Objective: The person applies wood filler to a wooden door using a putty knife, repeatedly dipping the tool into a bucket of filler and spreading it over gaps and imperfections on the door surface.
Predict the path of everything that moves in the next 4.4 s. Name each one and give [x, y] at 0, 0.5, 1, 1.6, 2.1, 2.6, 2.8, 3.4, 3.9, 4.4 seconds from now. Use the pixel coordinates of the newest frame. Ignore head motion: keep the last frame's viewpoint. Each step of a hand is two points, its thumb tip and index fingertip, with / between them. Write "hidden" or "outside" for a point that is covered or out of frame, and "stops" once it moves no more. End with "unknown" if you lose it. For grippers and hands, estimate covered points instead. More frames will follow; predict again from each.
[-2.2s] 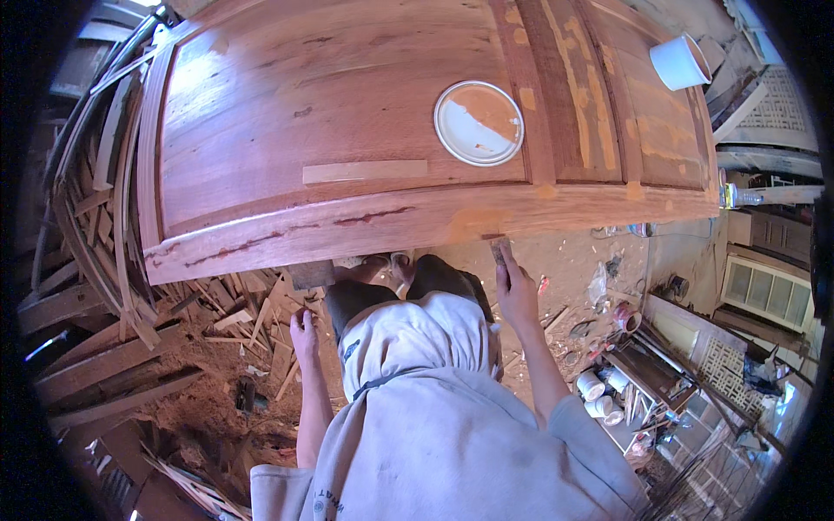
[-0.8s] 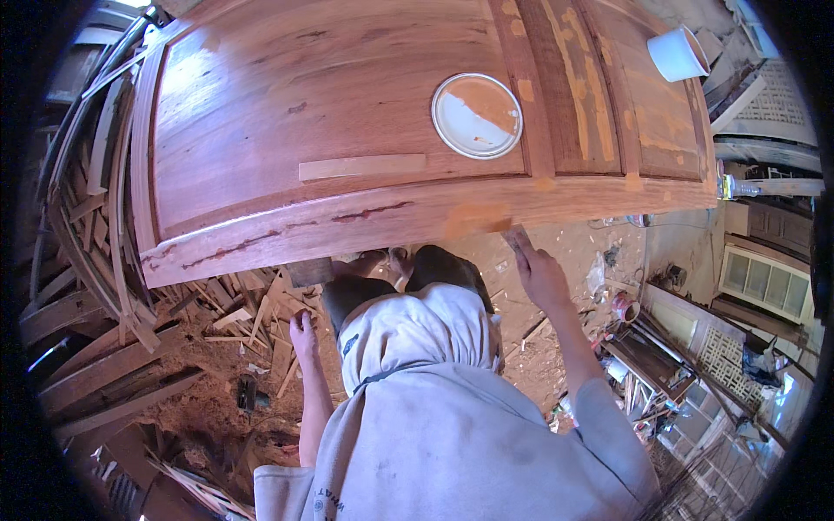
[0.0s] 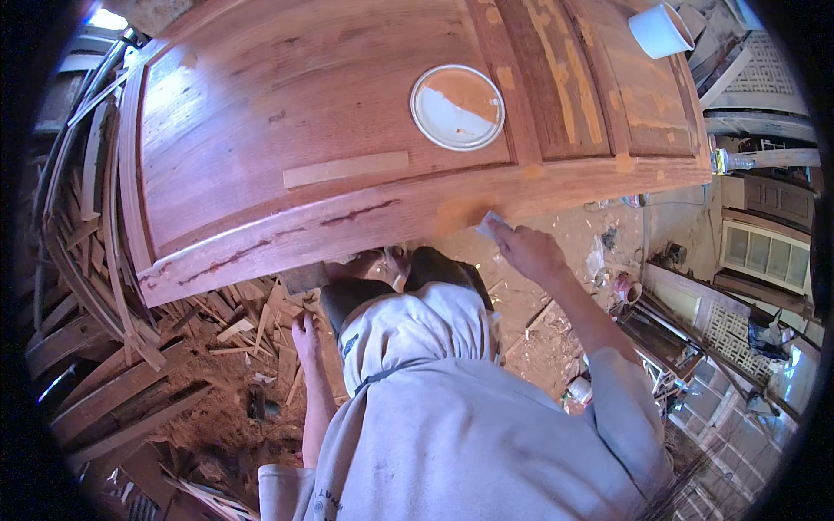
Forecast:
putty knife: [494, 228] [495, 225] [490, 242] [533, 228] [501, 280] [505, 219] [503, 219] [510, 268] [552, 219] [517, 220]
left hand: [307, 313]/[307, 312] [305, 311]/[307, 310] [305, 305]/[305, 303] [303, 316]/[305, 315] [301, 311]/[302, 312] [289, 311]/[287, 308] [298, 322]/[294, 318] [306, 307]/[304, 302] [312, 325]/[312, 324] [305, 308]/[306, 308]
right hand: [501, 243]/[494, 223] [494, 244]/[492, 219] [494, 260]/[496, 233] [541, 236]/[534, 220] [520, 251]/[506, 256] [504, 222]/[499, 232] [504, 217]/[495, 226] [516, 247]/[517, 248] [556, 213]/[564, 216] [513, 216]/[523, 217]

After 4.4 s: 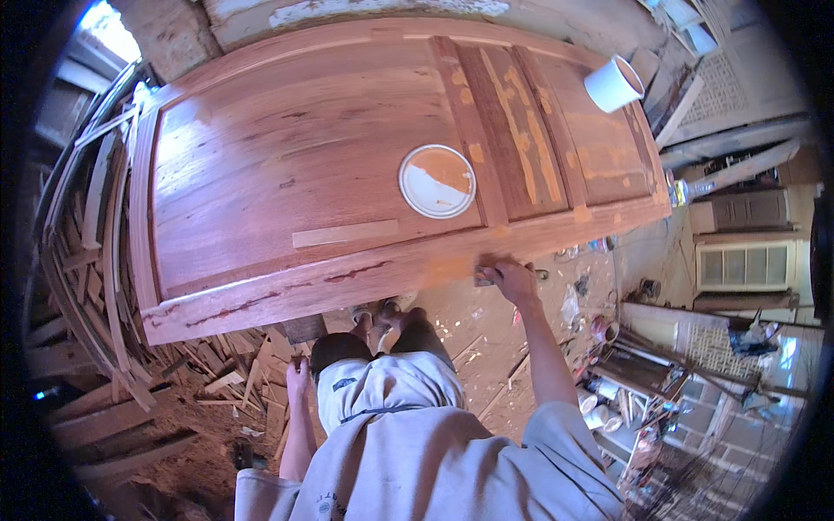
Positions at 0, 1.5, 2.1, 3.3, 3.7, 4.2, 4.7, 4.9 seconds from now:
putty knife: [490, 275] [621, 273] [629, 233] [625, 89] [615, 82] [616, 76] [645, 156] [668, 151]
white bucket of wood filler: [614, 85] [614, 85] [614, 85] [609, 84] [610, 86] [612, 87] [626, 147] [627, 148]
left hand: [302, 358]/[303, 359] [629, 264]/[625, 258] [639, 231]/[634, 216] [545, 302]/[541, 304] [565, 282]/[556, 287] [562, 293]/[555, 294] [541, 339]/[540, 338] [547, 312]/[542, 309]
right hand: [486, 272]/[495, 272] [624, 268]/[621, 275] [628, 225]/[624, 223] [633, 96]/[625, 88] [625, 93]/[623, 87] [617, 89]/[618, 84] [653, 161]/[656, 155] [666, 162]/[668, 160]

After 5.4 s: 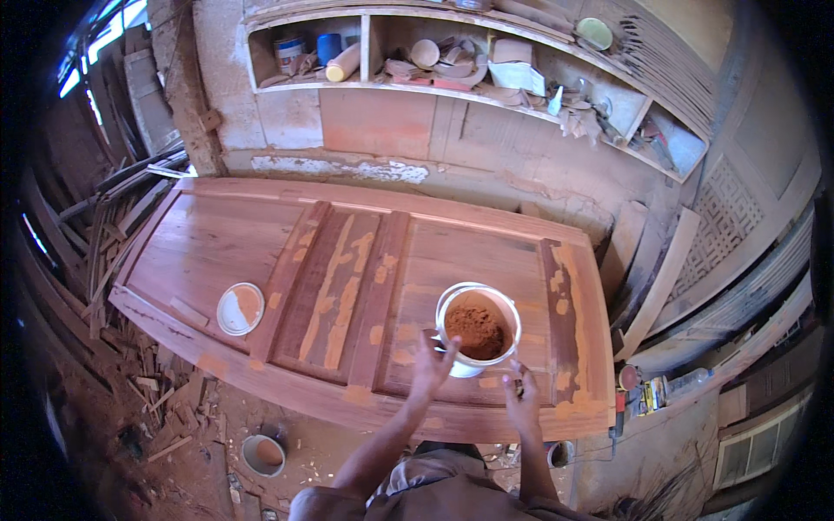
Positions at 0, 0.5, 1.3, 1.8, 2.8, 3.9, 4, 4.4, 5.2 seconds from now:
putty knife: [516, 375] [526, 341] [520, 328] [502, 326] [633, 331] [611, 324] [603, 323] hidden hidden
white bucket of wood filler: [477, 330] [483, 325] [469, 326] [460, 324] [598, 331] stops
left hand: [454, 340]/[434, 335] [452, 328]/[441, 328] [441, 330]/[438, 329] [431, 332]/[426, 327] [584, 337]/[578, 334] [487, 411]/[485, 410] [488, 409]/[486, 408] [486, 412]/[484, 411] [482, 413]/[481, 413]
right hand: [507, 375]/[517, 360] [510, 340]/[515, 350] [501, 337]/[504, 338] [489, 341]/[500, 331] [624, 346]/[625, 338] [620, 326]/[618, 327] [618, 324]/[615, 325] [610, 325]/[610, 326] [596, 333]/[596, 334]

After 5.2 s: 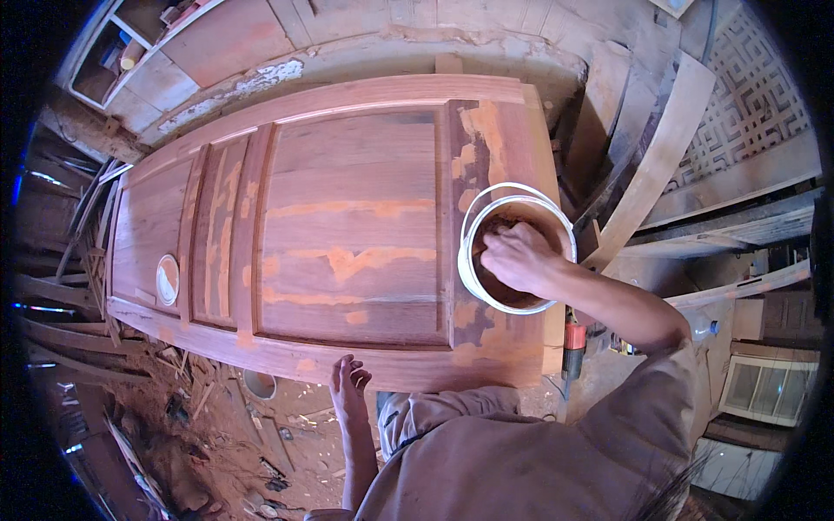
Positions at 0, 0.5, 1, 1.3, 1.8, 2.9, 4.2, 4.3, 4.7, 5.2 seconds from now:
putty knife: hidden [533, 256] [526, 256] [523, 256] [545, 264] [497, 333] [356, 456] [363, 459] [360, 470] [257, 395]
left hand: [343, 363]/[350, 358] [347, 359]/[354, 355] [348, 353]/[357, 350] [349, 358]/[358, 354] [351, 353]/[361, 352] [306, 371]/[316, 369] [254, 373]/[242, 353] [257, 390]/[247, 371] [277, 426]/[274, 411] [222, 373]/[227, 357]
right hand: [501, 261]/[505, 261] [562, 263]/[559, 265] [516, 264]/[516, 259] [549, 263]/[549, 261] [563, 290]/[566, 282] [495, 333]/[509, 295] [378, 458]/[357, 454] [385, 461]/[368, 453] [382, 473]/[364, 464] [270, 399]/[254, 389]

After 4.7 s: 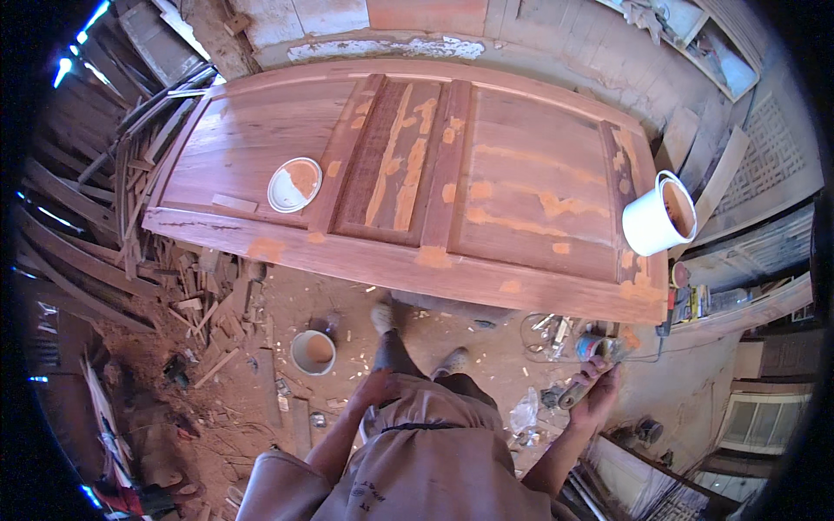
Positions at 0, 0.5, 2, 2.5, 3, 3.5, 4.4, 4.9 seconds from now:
putty knife: [596, 373] [528, 285] [489, 135] [496, 137] [505, 136] [492, 124] [518, 141] [526, 144]
left hand: [400, 384]/[393, 369] [373, 300]/[376, 285] [412, 146]/[405, 131] stops
right hand: [621, 365]/[612, 355] [558, 281]/[544, 270] [487, 142]/[490, 132] [492, 145]/[496, 137] [501, 146]/[504, 134] [492, 129]/[492, 123] [518, 150]/[520, 139] [524, 154]/[526, 145]

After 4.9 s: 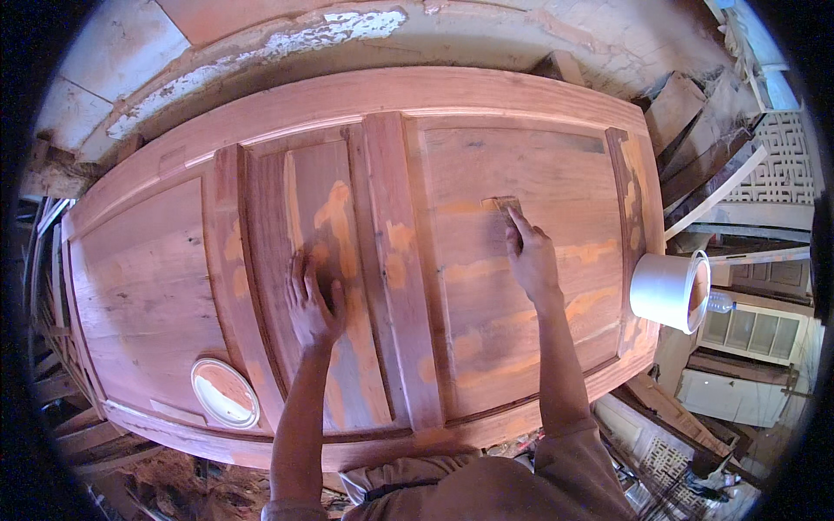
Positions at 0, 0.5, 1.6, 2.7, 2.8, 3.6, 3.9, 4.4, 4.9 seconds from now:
putty knife: [511, 216] [523, 213] [562, 291] [542, 284] [538, 278] [501, 200] [551, 201] [538, 216] [547, 213]
left hand: [334, 281]/[314, 257] [333, 280]/[313, 257] [465, 203]/[473, 192] [375, 206]/[377, 197] [352, 218]/[353, 211] [322, 287]/[291, 271] stops
right hand: [511, 237]/[510, 215] [522, 228]/[524, 208] [561, 302]/[563, 281] [540, 296]/[544, 269] [537, 288]/[540, 261] [515, 212]/[510, 203] [563, 209]/[552, 198] [541, 226]/[545, 206] [544, 226]/[546, 208]

